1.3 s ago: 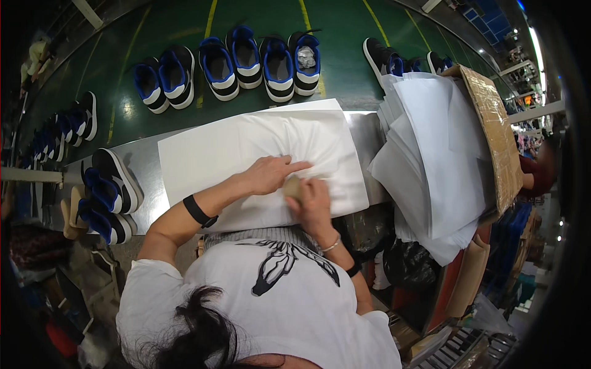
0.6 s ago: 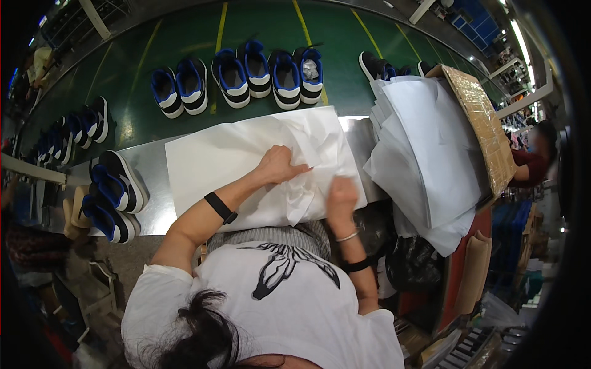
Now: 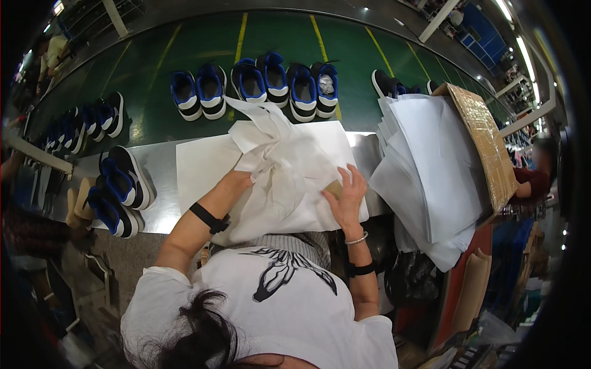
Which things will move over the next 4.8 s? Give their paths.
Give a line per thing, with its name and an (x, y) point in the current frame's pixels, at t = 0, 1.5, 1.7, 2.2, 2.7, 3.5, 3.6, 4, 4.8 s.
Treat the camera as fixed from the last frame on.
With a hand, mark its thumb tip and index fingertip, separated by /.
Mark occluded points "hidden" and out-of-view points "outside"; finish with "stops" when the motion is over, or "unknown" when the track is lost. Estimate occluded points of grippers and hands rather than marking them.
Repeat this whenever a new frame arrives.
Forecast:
white tissue paper sheet: (275, 171) (316, 102) (331, 101) (325, 86) (328, 79) (333, 84) (333, 84) (342, 93) (342, 93)
white tissue paper sheet: hidden (274, 180) (274, 180) (274, 180) (274, 180) (274, 180) (274, 180) (274, 180) (262, 183)
black sneaker with blue lining: (186, 95) (186, 95) (186, 95) (186, 95) (186, 95) (186, 95) (186, 95) (205, 81) (191, 101)
black sneaker with blue lining: (211, 90) (211, 90) (211, 90) (211, 90) (211, 90) (211, 90) (211, 90) (233, 82) (217, 98)
black sneaker with blue lining: (248, 81) (248, 81) (248, 81) (248, 81) (248, 81) (248, 81) (248, 81) (259, 80) (248, 96)
black sneaker with blue lining: (274, 77) (274, 77) (274, 77) (274, 77) (274, 77) (274, 77) (274, 77) (280, 65) (274, 92)
black sneaker with blue lining: (302, 92) (302, 92) (302, 92) (302, 92) (321, 86) (324, 86) (331, 89) (338, 95) (338, 95)
left hand: (273, 158)/(282, 149) (332, 126)/(331, 108) (318, 125)/(315, 93) (312, 69)/(308, 73) (326, 82)/(320, 80) (329, 88)/(332, 81) (318, 93)/(324, 80) (233, 104)/(225, 96) (300, 185)/(294, 174)
right hand: (335, 187)/(344, 166) (295, 156)/(319, 116) (319, 142)/(331, 118) (335, 126)/(345, 101) (327, 98)/(326, 89) (323, 119)/(328, 102) (328, 110)/(334, 96) (279, 95)/(284, 83) (287, 206)/(287, 201)

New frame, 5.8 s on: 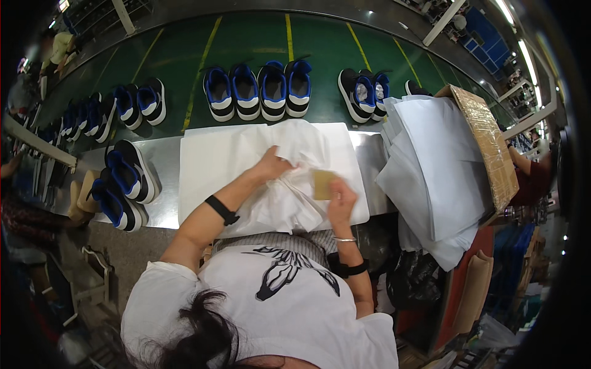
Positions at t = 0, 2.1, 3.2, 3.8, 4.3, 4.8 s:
tan rubber pad: (323, 184) hidden (323, 180) (323, 180) (323, 180) (292, 188)
white tissue paper sheet: (286, 180) (306, 112) (320, 87) (322, 82) (333, 82) (333, 82)
black sneaker with blue lining: (297, 88) (297, 88) (322, 88) (325, 84) (334, 87) (334, 87)
left hand: (300, 165)/(291, 162) (328, 108)/(318, 77) (324, 75)/(321, 71) (325, 72)/(324, 67) (322, 68)/(320, 58) (283, 188)/(303, 168)
right hand: (326, 186)/(329, 174) (298, 144)/(308, 113) (328, 101)/(329, 97) (325, 103)/(327, 86) (322, 126)/(329, 107) (300, 198)/(301, 189)

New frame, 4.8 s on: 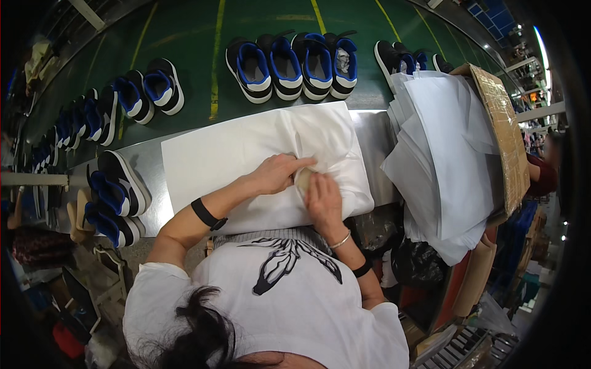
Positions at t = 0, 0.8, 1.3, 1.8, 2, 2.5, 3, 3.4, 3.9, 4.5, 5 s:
tan rubber pad: (304, 180) (332, 176) (334, 168) (324, 182) stops
white tissue paper sheet: (277, 166) (292, 172) (279, 173) (257, 162) (303, 121) (323, 101) (300, 132) (302, 140) (336, 92) (347, 69) (351, 68)
black sneaker with blue lining: (315, 66) (315, 66) (315, 66) (315, 66) (315, 66) (315, 66) (315, 66) (315, 66) (315, 66) (338, 65) (339, 62)
left hand: (294, 179)/(314, 157) (295, 170)/(292, 157) (275, 162)/(275, 147) (254, 134)/(266, 128) (232, 127)/(241, 117) (301, 101)/(307, 77) (315, 147)/(312, 110) (335, 138)/(319, 57) (319, 57)/(313, 50) (352, 48)/(343, 41) (345, 55)/(345, 49)
right hand: (312, 188)/(313, 180) (345, 187)/(345, 173) (342, 173)/(345, 161) (264, 163)/(269, 145) (330, 133)/(345, 116) (316, 132)/(334, 106) (271, 188)/(302, 118) (289, 175)/(286, 123) (335, 119)/(350, 99) (346, 77)/(348, 60) (350, 89)/(349, 72)

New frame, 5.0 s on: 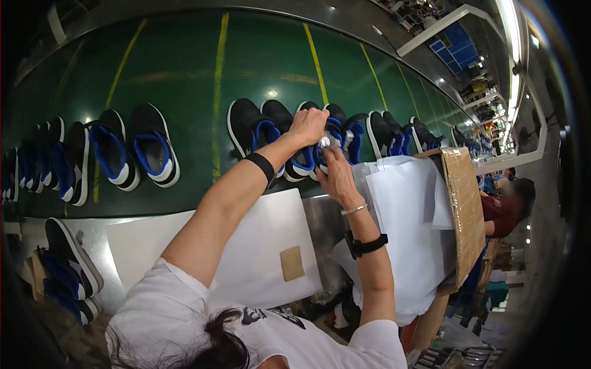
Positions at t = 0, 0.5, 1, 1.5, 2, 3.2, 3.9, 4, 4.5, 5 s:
tan rubber pad: (292, 264) (292, 264) (292, 264) (294, 257) hidden (257, 279) stops
white tissue paper sheet: (326, 143) (336, 136) (341, 138) (345, 140) (345, 140) hidden hidden hidden hidden hidden
white tissue paper sheet: (245, 254) (245, 254) (245, 254) (245, 254) (231, 270) (330, 244) (239, 271) (244, 255) (230, 238) (279, 159)
black sneaker with blue lining: (251, 129) (251, 129) (200, 138) (185, 162) stops
black sneaker with blue lining: (288, 138) (298, 128) (241, 129) (215, 220) (215, 220) (215, 220) (215, 220) (215, 220) (215, 220) (238, 134)
black sneaker with blue lining: (316, 138) (328, 128) (328, 138) (356, 139) stops
black sneaker with blue lining: (349, 132) (349, 132) (359, 137) (382, 136) stops
left hand: (321, 125)/(321, 117) (319, 172)/(318, 161) (266, 162)/(256, 154) (244, 273)/(254, 255) (252, 271)/(240, 254) (167, 218)/(167, 194) (269, 269)/(247, 224) (269, 269)/(252, 213) (244, 208)/(228, 181) (247, 115)/(246, 111)
right hand: (322, 164)/(323, 146) (323, 165)/(328, 146) (319, 169)/(343, 138) (285, 270)/(296, 254) (251, 291)/(247, 281) (320, 248)/(348, 241) (228, 298)/(288, 261) (231, 297)/(247, 241) (244, 267)/(261, 224) (295, 187)/(294, 156)

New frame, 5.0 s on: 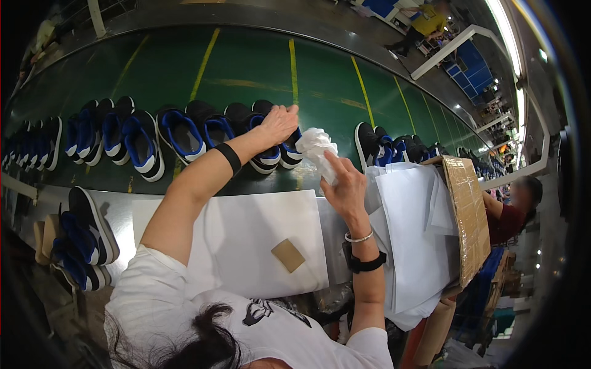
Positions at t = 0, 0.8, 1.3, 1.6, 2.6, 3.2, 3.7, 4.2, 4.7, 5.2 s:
tan rubber pad: (288, 256) (288, 256) (288, 256) (278, 256) (302, 273) (300, 262) (192, 279) stops
white tissue paper sheet: (319, 152) (305, 138) (307, 145) (308, 150) (308, 150) (308, 150) (308, 150) hidden hidden hidden
white tissue paper sheet: (249, 244) (249, 244) (249, 244) (249, 244) (247, 255) (231, 257) (196, 240) (287, 194) (292, 204) (339, 174)
white tissue paper sheet: hidden hidden hidden hidden hidden hidden hidden (209, 208) (227, 206) (240, 203)
black sneaker with blue lining: (282, 137) (294, 140) (298, 141) (302, 162) stops
left hand: (287, 124)/(286, 120) (307, 130)/(302, 123) (308, 141)/(305, 131) (255, 232)/(260, 215) (248, 245)/(246, 227) (223, 241)/(231, 237) (179, 203)/(199, 198) (140, 178)/(141, 172) (232, 263)/(234, 235) (216, 251)/(213, 226)
right hand: (327, 179)/(328, 154) (299, 153)/(294, 142) (295, 172)/(301, 146) (275, 268)/(285, 246) (309, 270)/(308, 264) (310, 252)/(309, 243) (243, 258)/(243, 242) (303, 210)/(317, 198) (319, 203)/(324, 199) (391, 176)/(387, 164)

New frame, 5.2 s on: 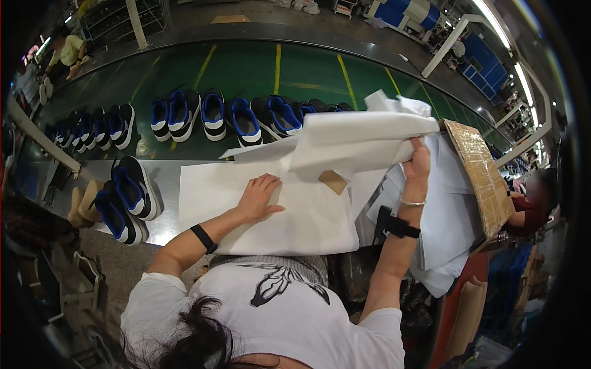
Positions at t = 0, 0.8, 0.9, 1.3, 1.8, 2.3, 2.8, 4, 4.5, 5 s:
white tissue paper sheet: (374, 134) (393, 117) (396, 109) (341, 133) (338, 144) (340, 127) (373, 119) hidden hidden hidden
white tissue paper sheet: (295, 175) (236, 183) (229, 172) stops
black sneaker with blue lining: (324, 120) (324, 120) (324, 120) (324, 120) (324, 120) (324, 120) (347, 127) (350, 138) (349, 131) (364, 129)
black sneaker with blue lining: (350, 124) (350, 124) (350, 124) (350, 124) (350, 124) (350, 124) (350, 124) (350, 124) (374, 116) (382, 120)
black sneaker with blue lining: (318, 113) (318, 113) (318, 113) (318, 113) (318, 113) (318, 113) (318, 113) (318, 113) (318, 113) (335, 115)
black sneaker with blue lining: (279, 116) (279, 116) (279, 116) (279, 116) (279, 116) (279, 116) (279, 116) (279, 116) (279, 116) (311, 117)
left hand: (281, 206)/(280, 183) (223, 234)/(225, 228) (270, 206)/(274, 195) (333, 130)/(335, 123) (342, 178)/(351, 146) (347, 128)/(338, 113) (352, 126)/(345, 119) (354, 126)/(356, 122) (360, 123)/(362, 118) (224, 190)/(152, 253)
right hand: (409, 132)/(406, 127) (422, 125)/(424, 122) (405, 119)/(414, 116) (349, 150)/(351, 144) (322, 183)/(335, 152) (332, 165)/(352, 136) (376, 156)/(381, 135) (350, 144)/(346, 133) (349, 150)/(348, 136) (332, 127)/(338, 122)

